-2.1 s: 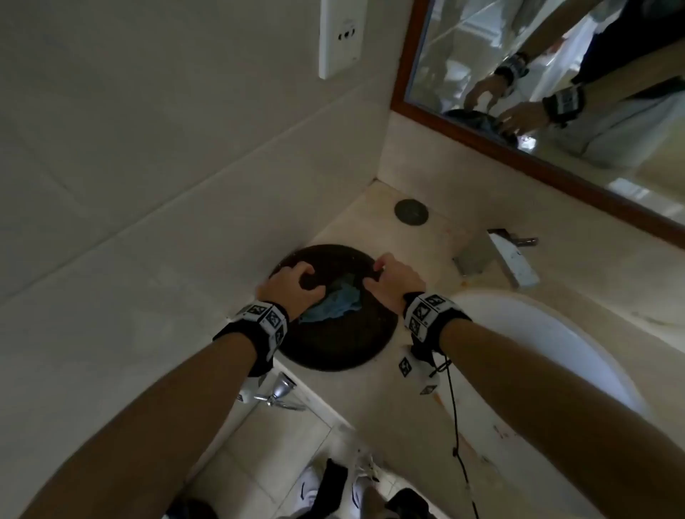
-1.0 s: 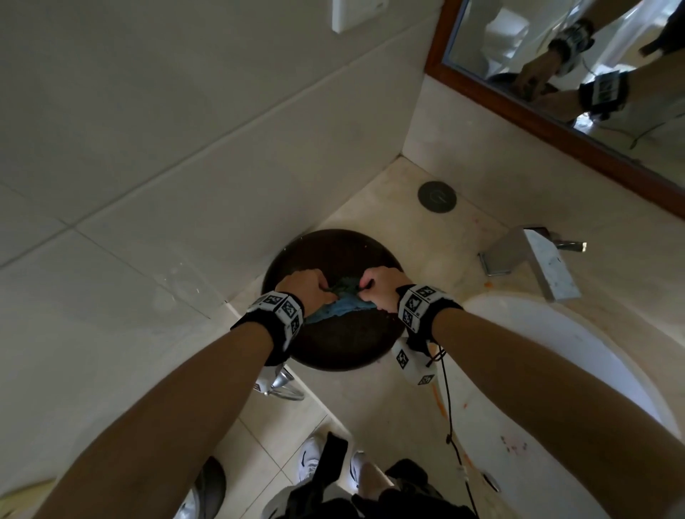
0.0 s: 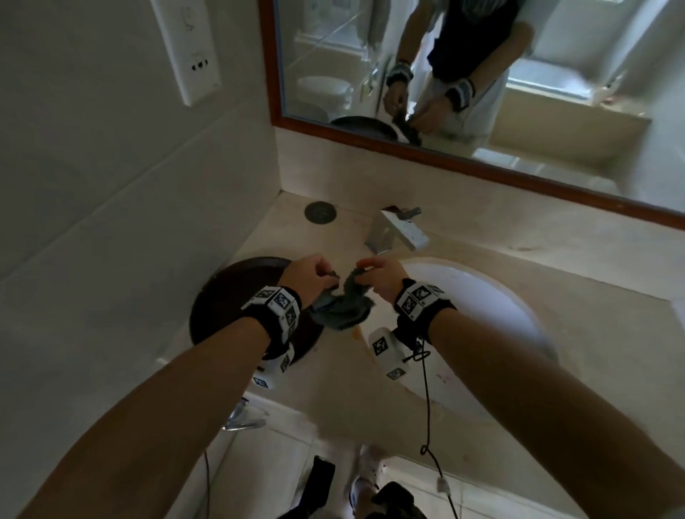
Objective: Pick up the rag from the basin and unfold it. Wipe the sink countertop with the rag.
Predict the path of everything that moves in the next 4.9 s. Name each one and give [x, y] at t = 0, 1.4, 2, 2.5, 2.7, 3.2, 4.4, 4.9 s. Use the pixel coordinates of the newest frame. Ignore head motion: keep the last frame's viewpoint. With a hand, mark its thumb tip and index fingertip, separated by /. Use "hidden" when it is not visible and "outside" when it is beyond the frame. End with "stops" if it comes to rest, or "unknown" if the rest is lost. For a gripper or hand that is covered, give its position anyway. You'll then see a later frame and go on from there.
dark green rag: [342, 306] [531, 316] [503, 309] [538, 326] [568, 339] [624, 386] [562, 368] [567, 399]
left hand: [336, 281]/[327, 278] [517, 269]/[515, 273] [524, 267]/[513, 271] [516, 302]/[495, 292] [547, 309]/[537, 303] [614, 337]/[604, 340] [539, 332]/[547, 324] [523, 343]/[520, 330]
right hand: [355, 279]/[355, 269] [564, 257]/[563, 260] [546, 266]/[539, 272] [597, 284]/[589, 288] [642, 308]/[633, 312] outside [553, 347]/[562, 329] [547, 376]/[568, 362]

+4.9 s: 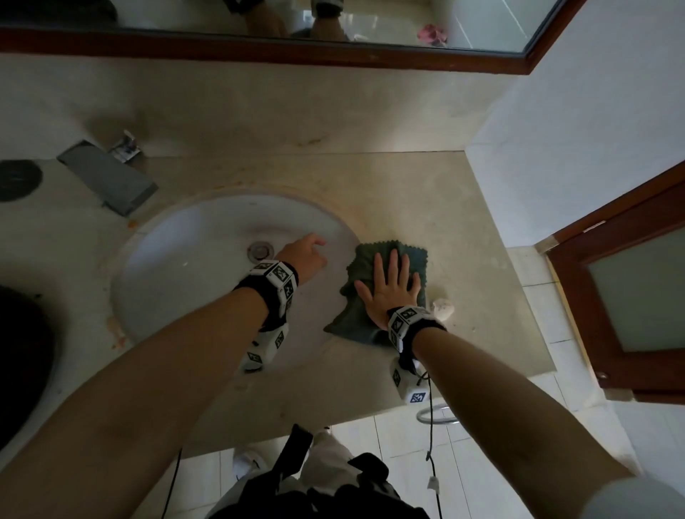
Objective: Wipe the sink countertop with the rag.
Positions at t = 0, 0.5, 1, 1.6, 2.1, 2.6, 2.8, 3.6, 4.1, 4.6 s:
dark green rag: [380, 293] [378, 298] [374, 247] [370, 323] [374, 311] [365, 237] [353, 223] [376, 290] [342, 220] [298, 194]
left hand: [325, 259]/[324, 243] [323, 266]/[317, 249] [312, 254]/[305, 242] [298, 294]/[293, 279] [310, 275]/[303, 262] [300, 236]/[289, 230] [288, 230]/[276, 225] [294, 251]/[285, 233] [273, 226]/[261, 214] [246, 229]/[233, 219]
right hand: [356, 282]/[377, 255] [362, 282]/[374, 257] [362, 236]/[370, 213] [351, 308]/[368, 281] [359, 294]/[371, 267] [347, 229]/[352, 204] [334, 216]/[338, 191] [358, 278]/[374, 251] [325, 218]/[320, 193] [283, 197]/[272, 176]

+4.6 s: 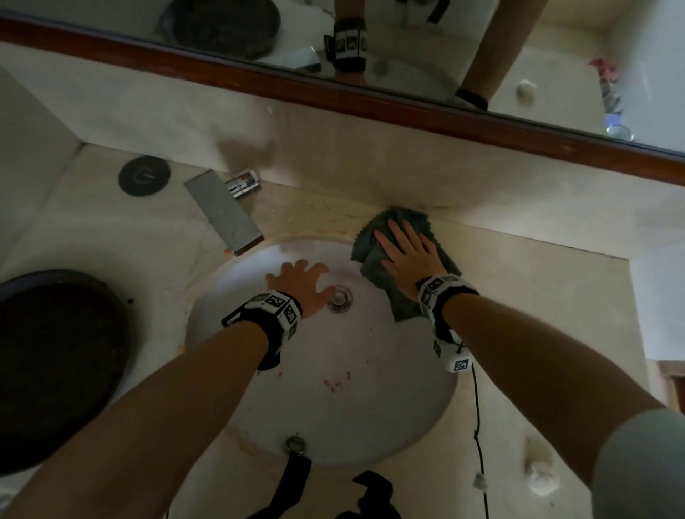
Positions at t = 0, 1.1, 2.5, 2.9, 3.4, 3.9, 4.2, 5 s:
dark green rag: [400, 260] [438, 303] [356, 249] [305, 241] [339, 246] [286, 240] [243, 261] [208, 279]
left hand: [334, 286]/[324, 266] [346, 292]/[338, 269] [293, 284]/[286, 265] [251, 298]/[251, 276] [259, 291]/[255, 259] [204, 296]/[189, 261] [181, 305]/[166, 270] [153, 325]/[137, 292]
right hand: [383, 259]/[378, 231] [415, 295]/[423, 261] [339, 268]/[341, 225] [305, 266]/[274, 228] [334, 262]/[329, 223] [258, 260]/[259, 237] [245, 298]/[218, 250] [186, 284]/[174, 262]

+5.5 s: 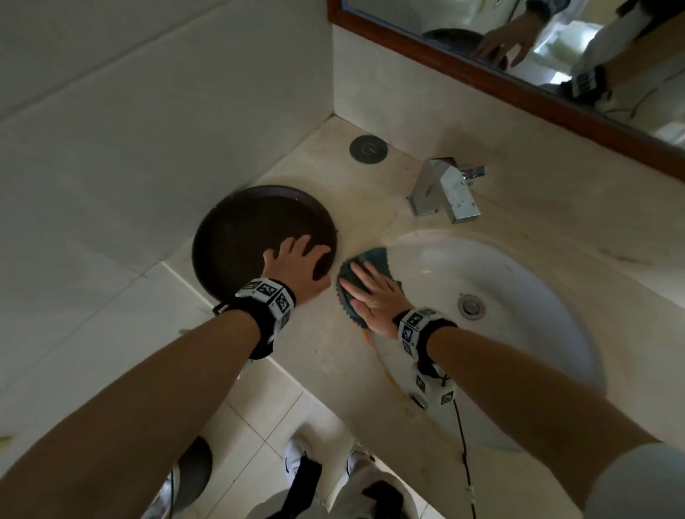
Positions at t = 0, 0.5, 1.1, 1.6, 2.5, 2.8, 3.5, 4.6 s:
dark green rag: [366, 282] [370, 269] [362, 271] [360, 324] [356, 308] [360, 335] [375, 358] [421, 420]
left hand: [330, 274]/[328, 244] [328, 275]/[327, 245] [321, 266]/[319, 239] [323, 307]/[325, 275] [327, 291]/[329, 262] [329, 314]/[339, 283] [335, 331]/[346, 299] [368, 378]/[386, 343]
right hand: [352, 297]/[341, 277] [354, 268]/[347, 248] [348, 275]/[332, 259] [351, 336]/[342, 312] [337, 314]/[337, 288] [344, 342]/[346, 312] [354, 348]/[377, 326] [392, 413]/[412, 383]

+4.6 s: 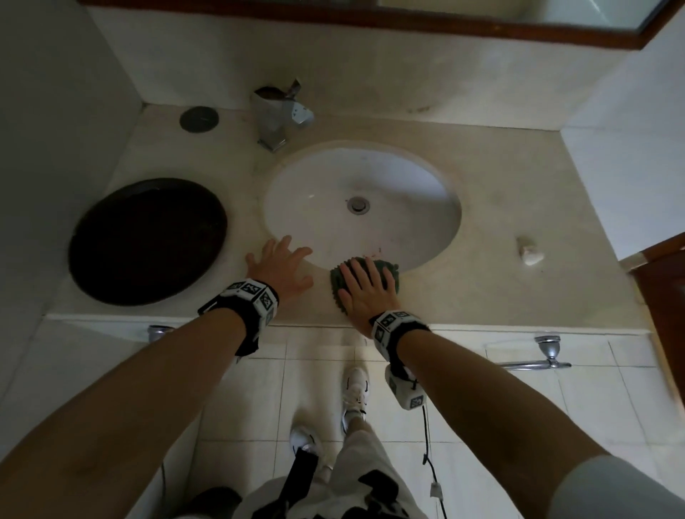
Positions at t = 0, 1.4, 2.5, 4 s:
dark green rag: [364, 281] [440, 267] [483, 232] [475, 235]
left hand: [310, 278]/[308, 248] [366, 266]/[365, 242] [398, 244]/[396, 224] [387, 238]/[383, 218]
right hand: [342, 290]/[344, 264] [408, 283]/[416, 258] [457, 247]/[466, 226] [439, 250]/[450, 228]

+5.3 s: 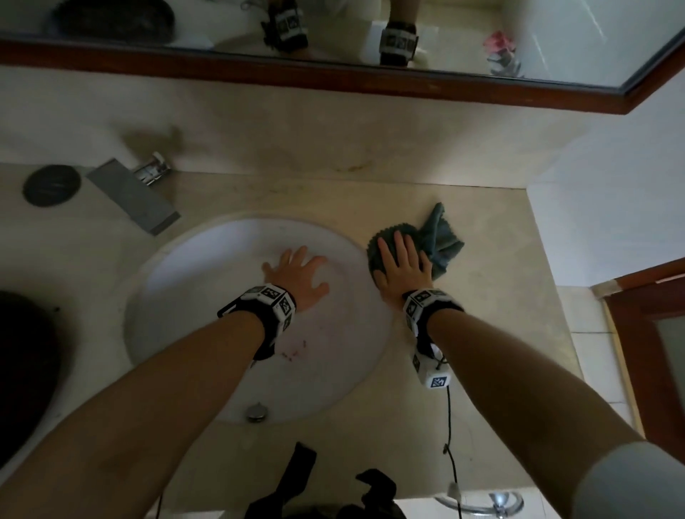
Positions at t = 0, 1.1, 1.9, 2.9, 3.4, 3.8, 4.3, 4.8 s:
dark green rag: [415, 246] [415, 255] [404, 246] [382, 228] [323, 197] [384, 229] [398, 242] [346, 206]
left hand: [328, 284]/[324, 257] [309, 277]/[307, 250] [297, 273]/[295, 243] [273, 253]/[267, 226] [248, 257]/[239, 232] [264, 259]/[257, 231] [268, 268]/[261, 239] [226, 262]/[215, 238]
right hand: [375, 269]/[381, 239] [375, 269]/[382, 239] [367, 269]/[373, 238] [344, 244]/[344, 213] [292, 220]/[283, 194] [356, 252]/[354, 221] [364, 259]/[368, 227] [310, 222]/[305, 197]

